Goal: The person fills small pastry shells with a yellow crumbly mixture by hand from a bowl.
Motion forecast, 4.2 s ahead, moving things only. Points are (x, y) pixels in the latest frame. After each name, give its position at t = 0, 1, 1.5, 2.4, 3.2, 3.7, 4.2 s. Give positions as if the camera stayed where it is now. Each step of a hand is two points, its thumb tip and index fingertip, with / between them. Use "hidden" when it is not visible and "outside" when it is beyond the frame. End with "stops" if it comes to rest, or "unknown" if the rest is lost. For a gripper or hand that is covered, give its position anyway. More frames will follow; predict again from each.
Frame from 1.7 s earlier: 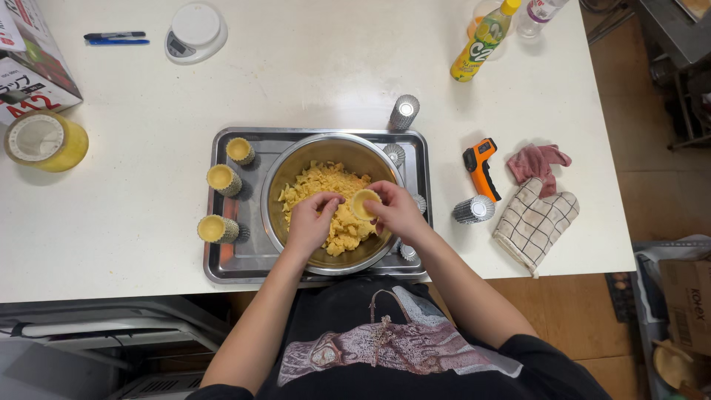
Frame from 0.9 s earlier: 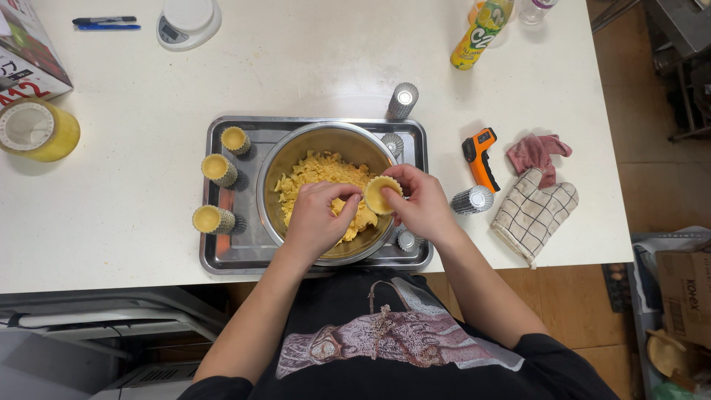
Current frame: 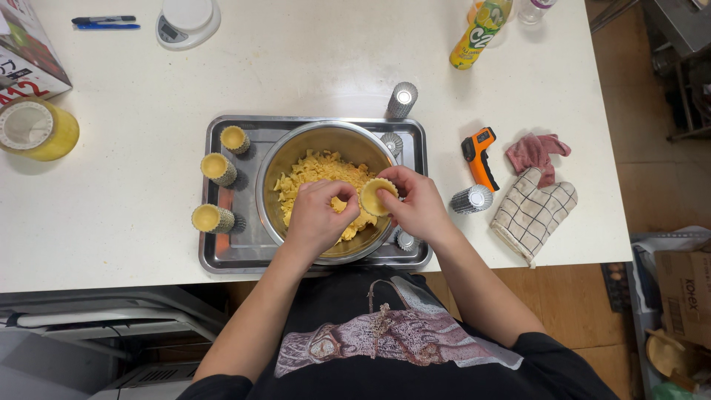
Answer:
dough-lined fluted tart mold: (379, 197) (372, 203) (364, 212) (362, 216) (364, 214) (365, 212) (359, 216)
left hand: (357, 200)/(352, 197) (287, 225)/(289, 219) (329, 228)/(325, 220) (333, 232)/(327, 229) (326, 233)/(322, 230) (299, 239)/(295, 237) (230, 286)/(231, 281)
right hand: (379, 192)/(378, 181) (368, 197)/(364, 185) (362, 208)/(357, 193) (360, 212)/(354, 200) (362, 210)/(357, 198) (361, 209)/(356, 196) (356, 213)/(352, 207)

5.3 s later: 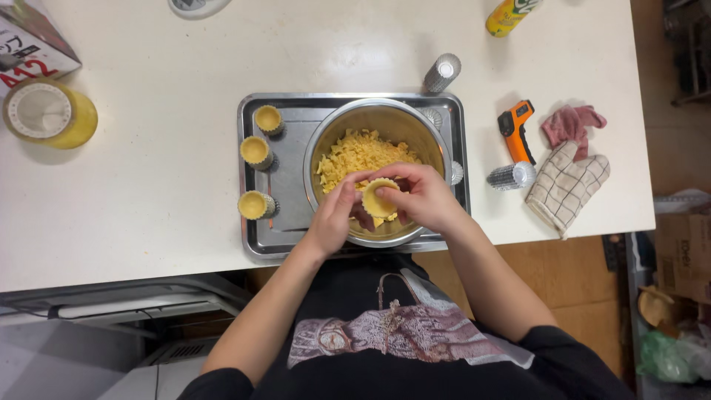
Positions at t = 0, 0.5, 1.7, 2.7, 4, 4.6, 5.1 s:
dough-lined fluted tart mold: (381, 197) (373, 200) (377, 203) (378, 176) (400, 169) stops
left hand: (346, 182)/(373, 183) (362, 186)/(350, 195) (362, 191)/(365, 183) (342, 178)/(349, 163) (398, 172)/(394, 160) (400, 165)/(400, 160) (398, 169)/(395, 165)
right hand: (380, 192)/(374, 182) (369, 198)/(366, 191) (374, 203)/(379, 194) (363, 175)/(369, 168) (404, 163)/(408, 157) (404, 168)/(408, 160) (404, 168)/(404, 169)

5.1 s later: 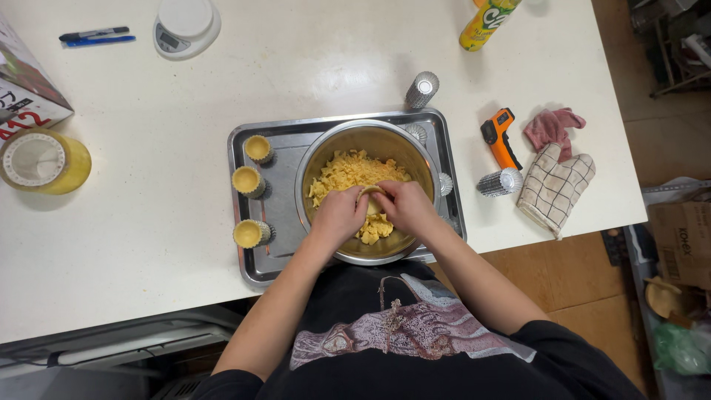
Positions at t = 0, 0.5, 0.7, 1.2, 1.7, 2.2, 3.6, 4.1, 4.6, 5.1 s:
left hand: (367, 195)/(365, 192) (366, 192)/(364, 186) (368, 194)/(367, 185) (371, 197)/(368, 179) (370, 190)/(366, 176) (363, 184)/(356, 197) (368, 193)/(361, 199) (351, 193)/(351, 194) (372, 191)/(359, 200) (359, 191)/(359, 187)

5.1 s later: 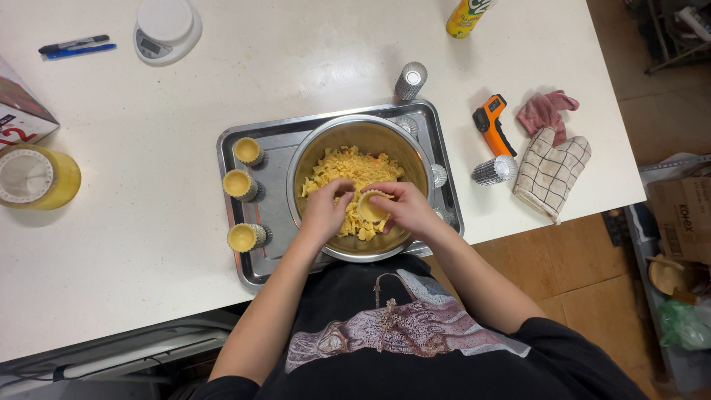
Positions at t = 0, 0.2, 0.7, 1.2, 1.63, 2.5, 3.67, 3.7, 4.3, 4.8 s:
dough-lined fluted tart mold: (373, 206) (375, 203) (375, 203) (372, 210) (371, 219) (385, 230) (379, 230) (378, 229) (382, 230) (368, 229)
left hand: (352, 190)/(351, 187) (362, 198)/(350, 208) (362, 198)/(359, 212) (352, 189)/(369, 189) (360, 194)/(377, 182) (370, 199)/(374, 178) (355, 197)/(379, 195) (357, 197)/(381, 196) (366, 203)/(376, 194) (340, 198)/(368, 195)
right hand: (372, 199)/(362, 194) (375, 198)/(363, 189) (373, 198)/(372, 192) (369, 204)/(364, 198) (366, 211)/(367, 204) (378, 217)/(375, 214) (375, 212)/(365, 205) (376, 212)/(366, 204) (374, 223)/(375, 223) (377, 217)/(362, 212)

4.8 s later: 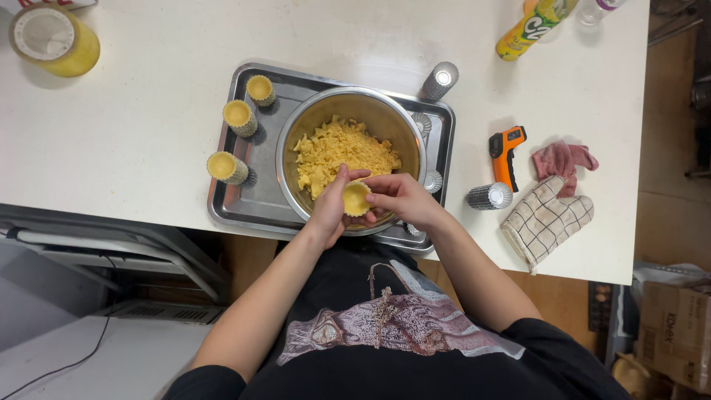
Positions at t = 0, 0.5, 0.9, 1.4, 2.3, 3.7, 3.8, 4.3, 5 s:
dough-lined fluted tart mold: (355, 199) (330, 177) (298, 147) (279, 111) (256, 55) (255, 85) stops
left hand: (341, 166)/(369, 175) (319, 156)/(350, 164) (286, 131)/(320, 139) (275, 110)/(306, 119) (198, 87)/(217, 81) (336, 166)/(336, 146) (357, 168)/(357, 152) (343, 150)/(353, 164) (356, 165)/(357, 155)
right hand: (368, 197)/(356, 188) (334, 206)/(338, 155) (343, 155)/(339, 156) (295, 153)/(287, 112) (277, 98)/(278, 67) (348, 181)/(348, 161) (352, 176)/(350, 158) (353, 154)/(339, 165) (370, 147)/(344, 152)

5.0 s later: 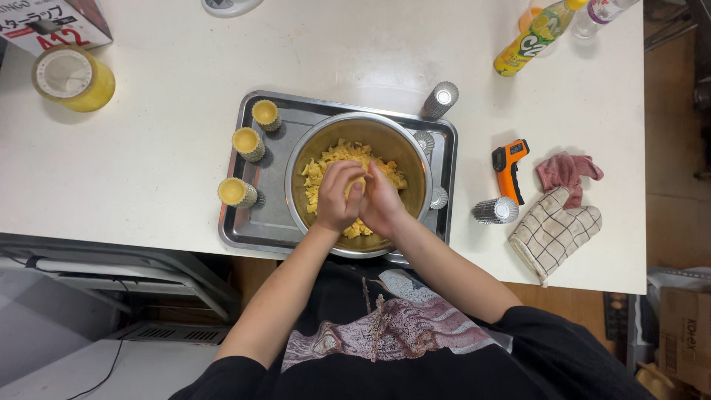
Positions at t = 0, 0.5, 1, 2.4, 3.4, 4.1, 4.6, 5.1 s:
lump of yellow dough: (355, 187) (349, 183) (362, 178) (358, 193) (364, 183) (404, 181) (379, 182) (383, 194)
left hand: (361, 179)/(362, 170) (336, 157)/(338, 149) (358, 176)/(364, 161) (335, 157)/(344, 178) (334, 161)/(349, 132) (403, 158)/(392, 93) (347, 138)/(383, 92) (357, 152)/(389, 127)
right hand: (374, 161)/(349, 167) (352, 168)/(341, 161) (387, 157)/(355, 156) (369, 178)/(359, 192) (373, 162)/(370, 137) (441, 138)/(374, 118) (458, 140)/(384, 119) (388, 185)/(379, 176)

